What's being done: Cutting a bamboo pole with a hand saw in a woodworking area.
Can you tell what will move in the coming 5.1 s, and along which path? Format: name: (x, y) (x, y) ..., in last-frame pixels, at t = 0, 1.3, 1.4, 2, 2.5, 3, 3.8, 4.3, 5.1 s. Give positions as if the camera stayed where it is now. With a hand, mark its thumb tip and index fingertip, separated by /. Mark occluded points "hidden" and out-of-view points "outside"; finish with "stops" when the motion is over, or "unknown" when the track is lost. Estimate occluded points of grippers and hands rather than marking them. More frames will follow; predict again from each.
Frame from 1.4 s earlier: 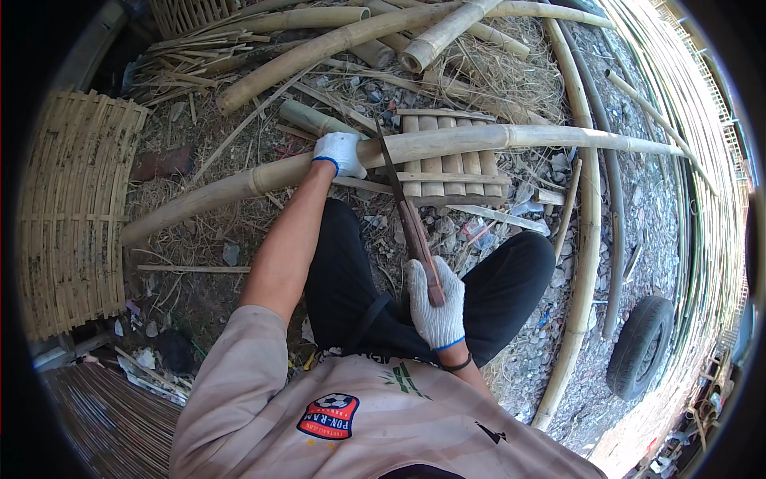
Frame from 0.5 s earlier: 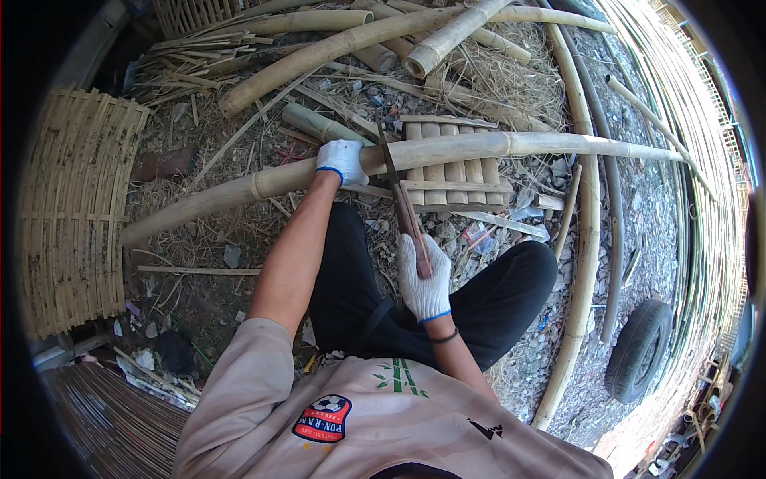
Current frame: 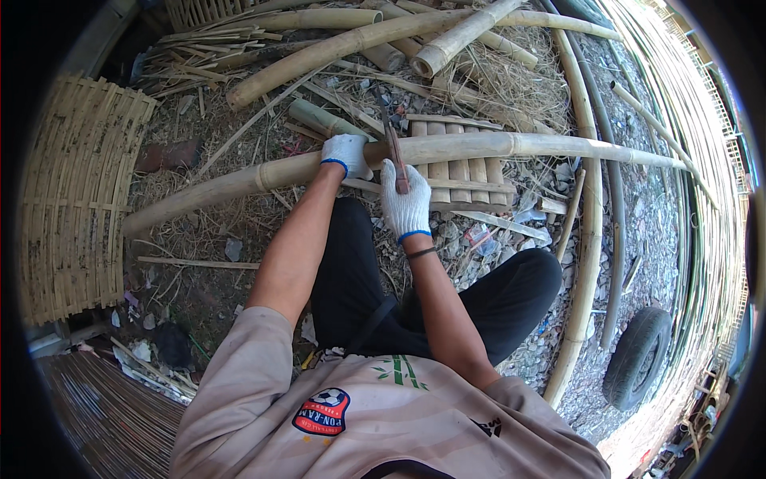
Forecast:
hand saw with wooden handle: (393, 144) (392, 154) (393, 206) (388, 191) (391, 155) (384, 170) (383, 178) (389, 212) (386, 200)
long bamboo pole: (464, 146) (461, 148) (453, 144) (452, 145) (463, 145) (451, 145) stops
left hand: (365, 173)/(360, 148) (362, 178)/(357, 152) (352, 181)/(347, 155) (356, 178)/(349, 153) (362, 174)/(357, 150) (356, 175)/(352, 151) stops
right hand: (388, 179)/(391, 191) (394, 183)/(397, 198) (397, 239)/(400, 248) (396, 228)/(400, 239) (387, 186)/(392, 200) (388, 204)/(392, 216) (388, 205)/(391, 216) (396, 247)/(396, 253) (391, 228)/(395, 240)

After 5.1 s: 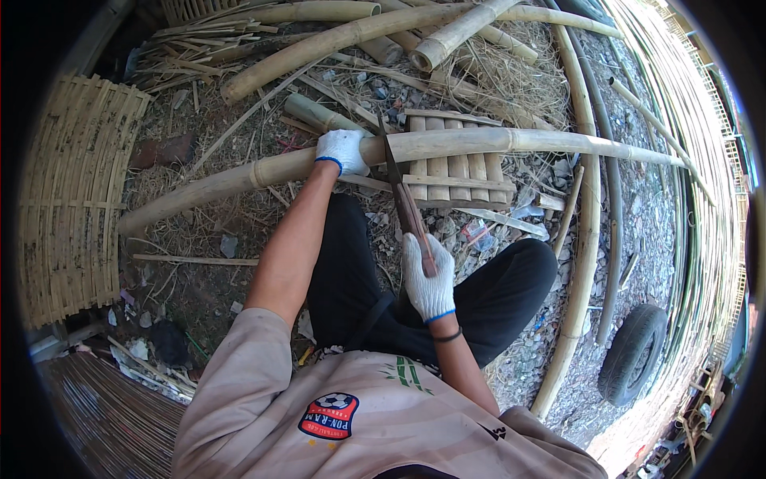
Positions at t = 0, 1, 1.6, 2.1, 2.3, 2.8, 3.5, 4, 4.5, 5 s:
hand saw with wooden handle: (401, 194) (405, 158) (401, 189) (405, 214) (406, 139) (401, 173) (416, 138) (401, 154) (408, 206) (401, 197)
long bamboo pole: (462, 143) (472, 142) (463, 142) (459, 143) (477, 146) (466, 144) (485, 147) (471, 147) (461, 146) (463, 144)
left hand: (364, 163)/(360, 141) (371, 163)/(366, 140) (367, 166)/(363, 143) (363, 167)/(358, 146) (379, 162)/(375, 140) (370, 167)/(365, 146) (378, 167)/(375, 145) (372, 170)/(368, 148) (363, 174)/(359, 153) (368, 169)/(361, 147)
right hand: (405, 223)/(407, 235) (404, 194)/(404, 208) (401, 217)/(403, 229) (409, 241)/(412, 251) (403, 166)/(406, 181) (403, 202)/(407, 215) (406, 172)/(406, 182) (406, 183)/(407, 199) (414, 232)/(414, 244) (413, 226)/(413, 240)

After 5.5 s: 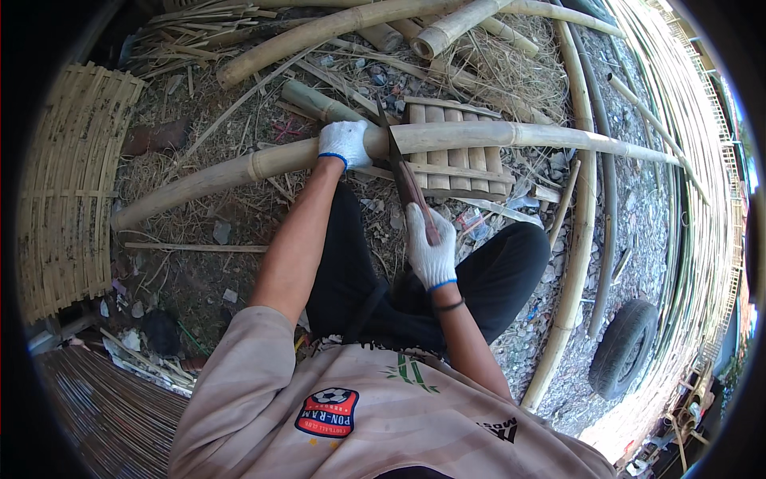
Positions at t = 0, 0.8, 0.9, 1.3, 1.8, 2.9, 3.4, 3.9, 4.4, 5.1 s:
hand saw with wooden handle: (403, 177) (427, 214) (426, 212) (408, 187) (405, 183) (407, 209) (406, 194) (421, 137) (400, 158) (409, 151)
long bamboo pole: (464, 134) (473, 141) (471, 139) (466, 140) (465, 138) (464, 138) (467, 139) (495, 144) (475, 142) (493, 141)
left hand: (371, 156)/(366, 134) (342, 176)/(340, 150) (341, 175)/(339, 150) (337, 176)/(333, 152) (339, 173)/(336, 147) (334, 177)/(331, 151) (341, 172)/(338, 147) (348, 169)/(345, 146) (351, 174)/(348, 150) (352, 169)/(349, 143)
right hand: (414, 209)/(412, 225) (435, 262)/(434, 275) (432, 257)/(431, 270) (417, 213)/(414, 230) (410, 203)/(410, 216) (406, 235)/(408, 237) (410, 217)/(412, 226) (400, 166)/(404, 182) (400, 187)/(404, 194) (396, 179)/(401, 183)

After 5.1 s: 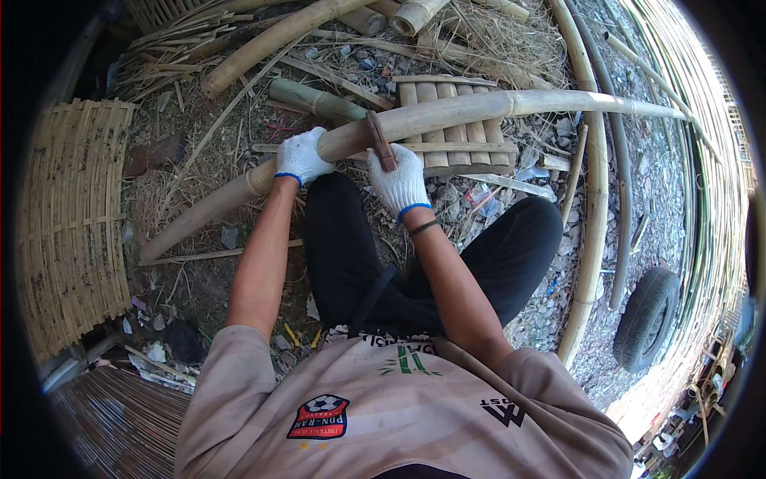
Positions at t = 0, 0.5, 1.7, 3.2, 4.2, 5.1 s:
hand saw with wooden handle: (378, 138) (369, 161) (367, 159) (375, 198) (378, 157) (559, 172)
long bamboo pole: (469, 108) (453, 109) (460, 108) (453, 104) (489, 104) (499, 58)
short bamboo section: hidden hidden hidden (235, 205) (247, 191) (239, 214)
left hand: (329, 167)/(322, 141) (322, 171)/(313, 145) (345, 166)/(336, 136) (336, 164)/(327, 138) (347, 150)/(341, 125) (320, 170)/(305, 138)
right hand: (371, 169)/(377, 172) (370, 186)/(377, 189) (355, 176)/(371, 187) (375, 221)/(389, 227) (377, 178)/(388, 189) (535, 205)/(543, 206)

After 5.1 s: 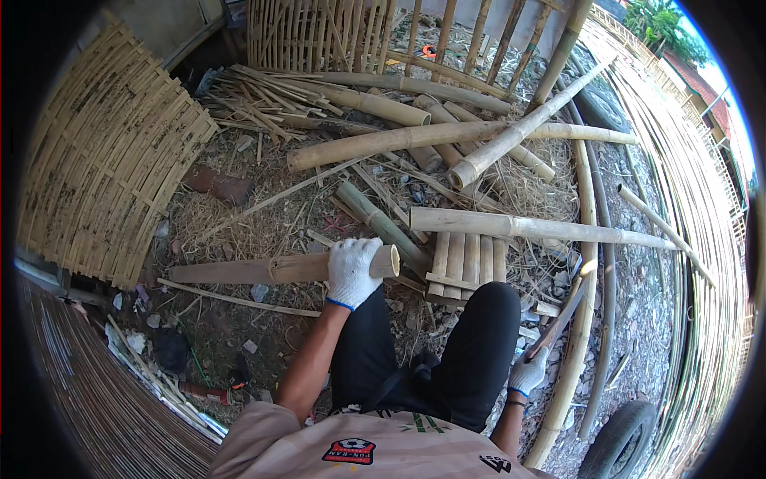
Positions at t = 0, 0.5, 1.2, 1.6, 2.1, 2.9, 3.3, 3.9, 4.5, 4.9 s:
hand saw with wooden handle: (558, 323) (528, 310) (530, 298) stops
long bamboo pole: (527, 228) (527, 228) (527, 228) (527, 228) (527, 228) (542, 228) (537, 227) (524, 244) (490, 245) (491, 260)
short bamboo section: (285, 269) (292, 282) (313, 301) (366, 293) (437, 69) (432, 76) stops
left hand: (379, 270)/(381, 242) (389, 296)/(389, 267) (290, 304)/(265, 309) (310, 275)/(336, 265) (431, 245)/(418, 191) (404, 212)/(397, 212) (407, 215)/(407, 212) (348, 226)/(354, 231) (201, 204)/(203, 206) (211, 211)/(213, 215)
right hand: (531, 348)/(538, 350) (492, 340)/(495, 334) (422, 310)/(430, 294) (532, 317)/(527, 305) (567, 125)/(553, 126) (521, 271)/(519, 274) (494, 293)/(506, 286) (563, 227)/(553, 237) (485, 227)/(475, 224) (459, 250)/(452, 258)

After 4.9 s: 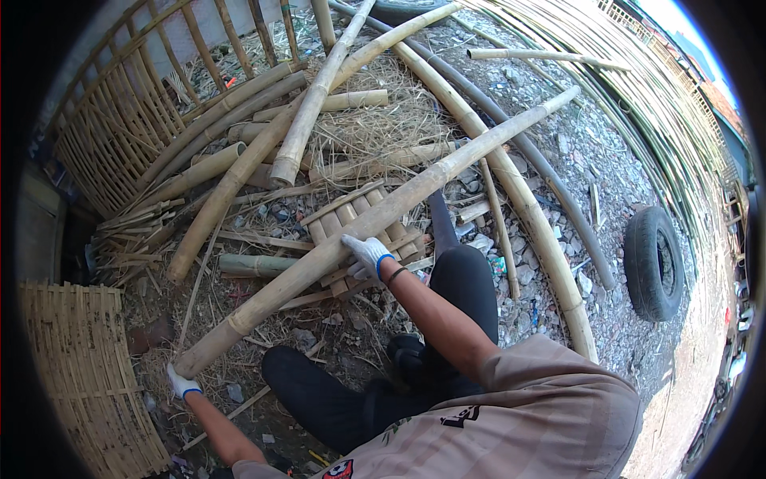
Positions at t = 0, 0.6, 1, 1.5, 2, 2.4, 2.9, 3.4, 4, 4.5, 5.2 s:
long bamboo pole: (381, 217) (378, 215) (368, 220) (361, 219) (359, 215) (352, 214) (342, 222) (327, 228) (323, 233) (347, 215) (371, 196)
small slatted bamboo stool: (363, 232) (374, 236) (378, 203) (363, 202) (357, 206) stops
left hand: (161, 361)/(167, 361) (157, 349)/(163, 346) (148, 362)/(154, 358) (153, 351)/(158, 349) (164, 339)/(168, 339) (175, 344)/(186, 346) (192, 315)/(202, 309) (287, 278)/(255, 251) (303, 245)/(298, 235) (304, 257)/(292, 241) (344, 232)/(333, 207)
right hand: (341, 234)/(347, 243) (381, 241)/(387, 244) (386, 237)/(383, 238) (393, 225)/(393, 239) (370, 200)/(367, 205) (344, 212)/(350, 223) (366, 201)/(359, 195) (365, 207)/(358, 195) (369, 221)/(359, 196) (359, 215)/(349, 199) (348, 215)/(343, 204)

